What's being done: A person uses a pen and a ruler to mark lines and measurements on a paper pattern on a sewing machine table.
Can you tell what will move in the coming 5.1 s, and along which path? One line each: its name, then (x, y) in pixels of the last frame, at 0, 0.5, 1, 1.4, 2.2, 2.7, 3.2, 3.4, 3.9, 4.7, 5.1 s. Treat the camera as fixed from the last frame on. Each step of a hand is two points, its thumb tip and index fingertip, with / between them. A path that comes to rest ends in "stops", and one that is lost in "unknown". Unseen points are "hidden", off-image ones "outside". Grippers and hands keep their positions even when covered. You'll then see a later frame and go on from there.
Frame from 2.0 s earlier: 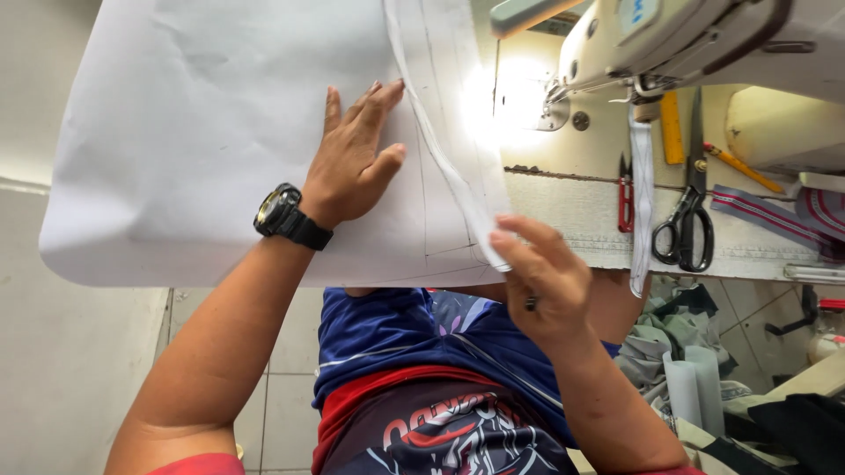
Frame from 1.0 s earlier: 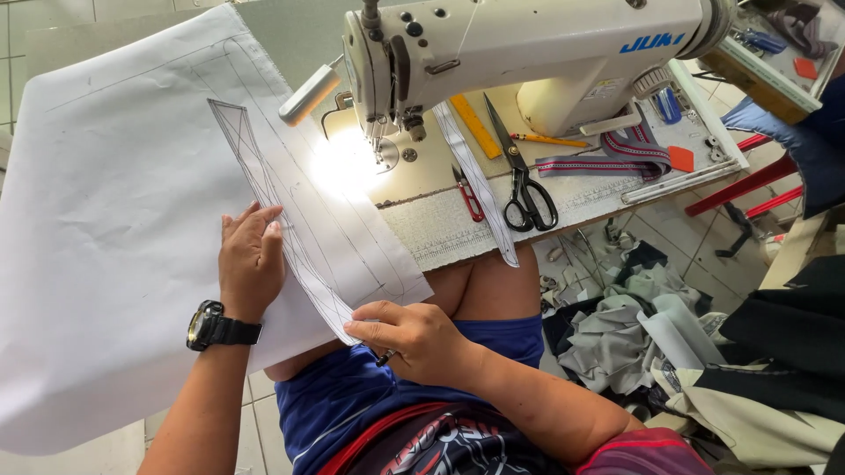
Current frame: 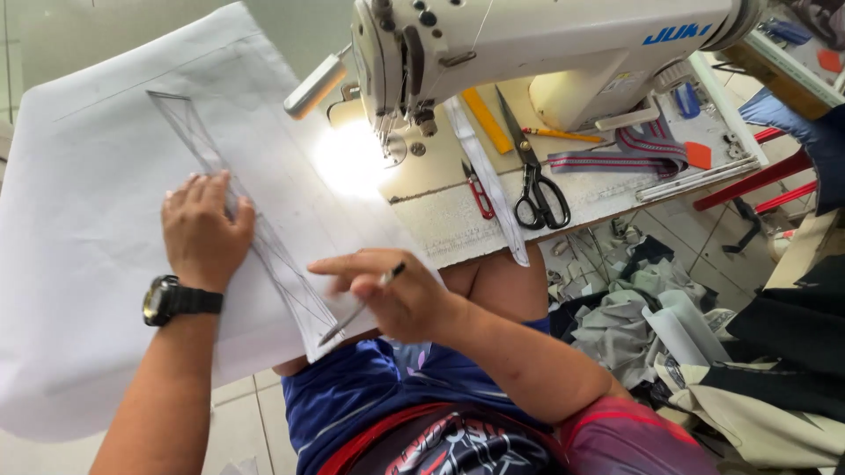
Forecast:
wide white pattern strip with flared ends: (248, 224) (287, 287) (276, 243) (265, 241) (245, 275) (522, 293) (564, 181) (556, 141) (534, 114) (546, 140) (546, 140)
narrow white pattern strip with rounded ends: (483, 172) (483, 172) (483, 172) (483, 172) (483, 172) (483, 172) (483, 172) (483, 172) (483, 172) (473, 136) (515, 241)
silver pen with black end: (362, 305) (289, 203) (301, 204) (301, 200) (277, 277) (559, 318) (579, 187) (562, 136) (529, 134) (480, 144) (552, 245)
large white paper sheet: (205, 224) (208, 269) (209, 258) (234, 284) stops
left hand: (243, 201)/(225, 173) (298, 269)/(276, 239) (280, 212)/(269, 187) (244, 202)/(250, 190) (166, 198)/(171, 183) (171, 199)/(179, 189) (177, 200)/(186, 192) (179, 202)/(188, 193) (179, 199)/(187, 188) (204, 194)/(205, 186) (225, 195)/(222, 188)
right hand: (352, 283)/(311, 268) (278, 234)/(266, 194) (281, 246)/(278, 196) (287, 218)/(275, 193) (274, 309)/(259, 272) (538, 319)/(520, 285) (573, 189)/(567, 158) (561, 146)/(559, 120) (538, 140)/(545, 143) (482, 155)/(484, 151) (525, 247)/(518, 237)

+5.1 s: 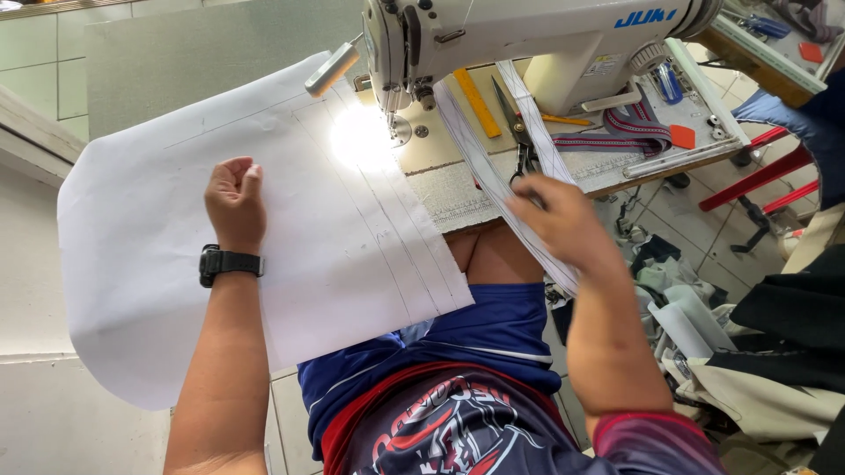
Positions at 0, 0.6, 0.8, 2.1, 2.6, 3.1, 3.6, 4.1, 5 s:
narrow white pattern strip with rounded ends: (502, 195) (474, 417) (369, 376) (390, 293) (392, 290) (400, 274) (343, 194) (329, 201) (331, 207)
silver pen with black end: (535, 198) (638, 322) (581, 317) (447, 313) (450, 310) (447, 293) (356, 206) (341, 207) (346, 192)
left hand: (252, 168)/(249, 162) (290, 183)/(282, 175) (291, 183)/(282, 176) (291, 181)/(289, 183) (293, 182)/(289, 181) (293, 179)/(289, 179) (299, 186)/(282, 157) (321, 187)/(303, 166) (329, 190)/(302, 166)
right hand: (511, 199)/(506, 194) (596, 334)/(580, 341) (550, 326)/(543, 339) (432, 322)/(428, 326) (437, 320)/(433, 325) (430, 296)/(425, 298) (358, 209)/(351, 197) (343, 205)/(339, 185) (340, 211)/(331, 189)

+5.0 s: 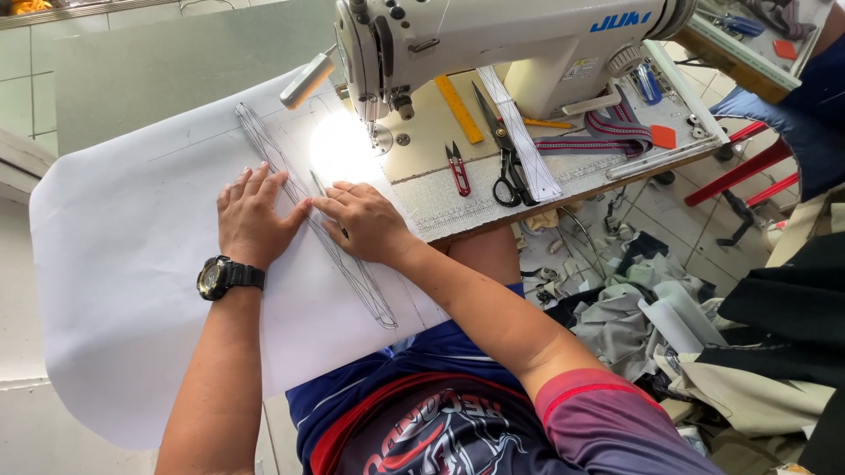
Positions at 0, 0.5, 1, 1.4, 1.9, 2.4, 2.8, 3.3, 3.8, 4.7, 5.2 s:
left hand: (311, 201)/(284, 177) (312, 201)/(282, 179) (310, 202)/(282, 179) (311, 202)/(282, 179) (311, 202)/(283, 180) (316, 205)/(281, 174) (323, 209)/(285, 171) (323, 206)/(286, 171) (323, 207)/(286, 171) (326, 214)/(292, 173) (323, 216)/(295, 181)

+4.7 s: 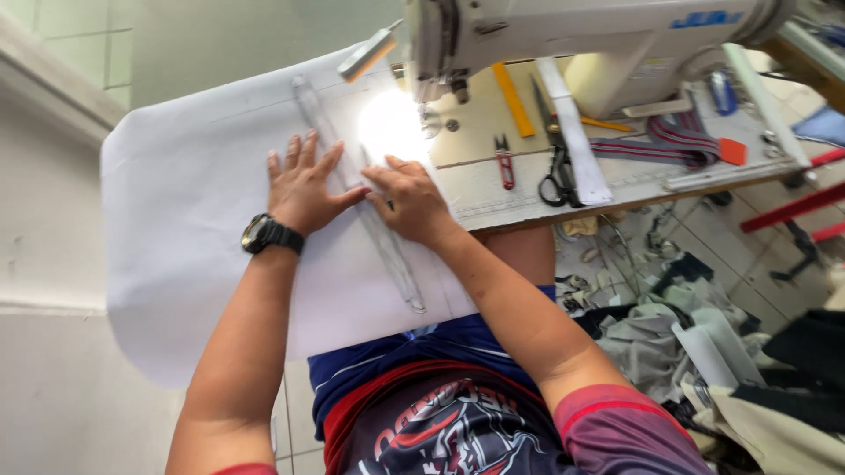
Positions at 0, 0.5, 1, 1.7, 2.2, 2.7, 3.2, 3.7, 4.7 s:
narrow white pattern strip with rounded ends: (358, 195) (358, 195) (360, 196) (360, 195) (356, 200) (354, 199) (354, 199) (354, 199) (371, 216)
silver pen with black end: (378, 177) (377, 170) (380, 169) (378, 166) (378, 167) (378, 165) (380, 164) (385, 165) (395, 183)
large white paper sheet: (280, 218) (280, 218) (282, 212) (285, 201) (278, 207) (282, 221) stops
left hand: (366, 190)/(338, 146) (364, 192)/(340, 154) (345, 144)/(312, 99) (356, 150)/(315, 107) (354, 157)/(315, 107) (344, 145)/(316, 113) (343, 145)/(316, 112) (343, 143)/(316, 111) (354, 167)/(320, 111)
right hand: (367, 195)/(359, 171) (371, 193)/(362, 165) (375, 192)/(366, 162) (376, 188)/(363, 161) (376, 188)/(364, 162) (376, 187)/(364, 162) (377, 185)/(366, 160) (379, 180)/(373, 160) (391, 200)/(381, 178)

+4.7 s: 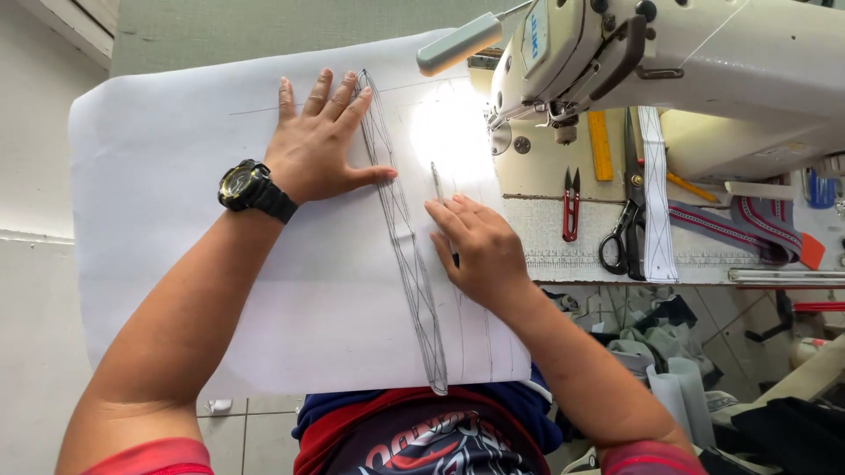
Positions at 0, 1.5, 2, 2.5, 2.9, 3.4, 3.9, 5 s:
narrow white pattern strip with rounded ends: (401, 235) (387, 227) (387, 227) (388, 228) (388, 228) (391, 236) (393, 207) (390, 190)
silver pen with black end: (444, 211) (387, 86) (389, 88) (389, 88) (390, 89) (392, 93) (417, 69) (428, 76)
left hand: (398, 176)/(369, 89) (388, 156)/(369, 88) (387, 152)/(368, 92) (383, 149)/(367, 92) (386, 149)/(369, 92) (383, 155)/(370, 101) (393, 183)/(373, 89) (395, 190)/(381, 91)
right hand: (435, 230)/(429, 201) (381, 112)/(376, 78) (381, 116)/(375, 79) (381, 115)/(375, 79) (382, 115)/(375, 79) (386, 118)/(384, 78) (412, 70)/(412, 48) (412, 71)/(410, 61)

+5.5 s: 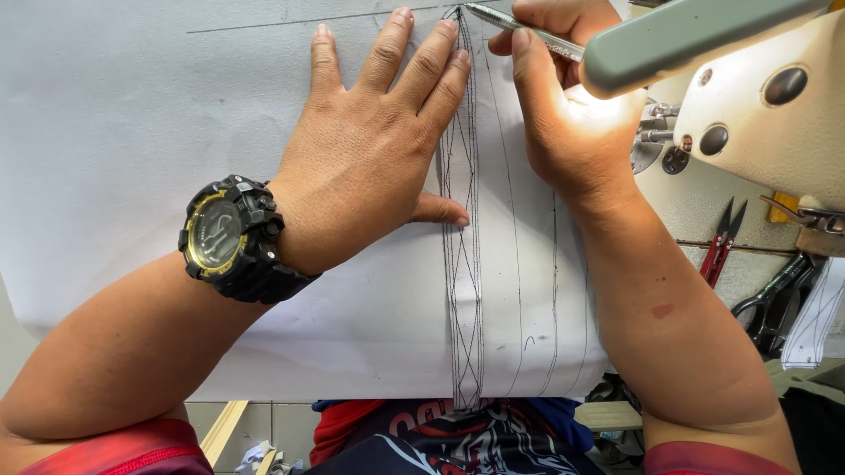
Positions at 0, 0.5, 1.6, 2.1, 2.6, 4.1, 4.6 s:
silver pen with black end: (561, 46) (580, 35) (576, 2) (562, 21) (570, 60) (562, 19) (556, 26)
left hand: (466, 220)/(464, 52) (472, 224)/(463, 52) (463, 233)/(466, 61) (461, 233)/(465, 59) (465, 235)/(464, 63) (455, 233)/(457, 68) (457, 233)/(459, 65)
right hand: (525, 34)/(524, 13) (541, 19)/(520, 13) (533, 2)/outside (510, 17)/(503, 7) (543, 5)/outside (516, 13)/(498, 11) (506, 18)/(492, 12)

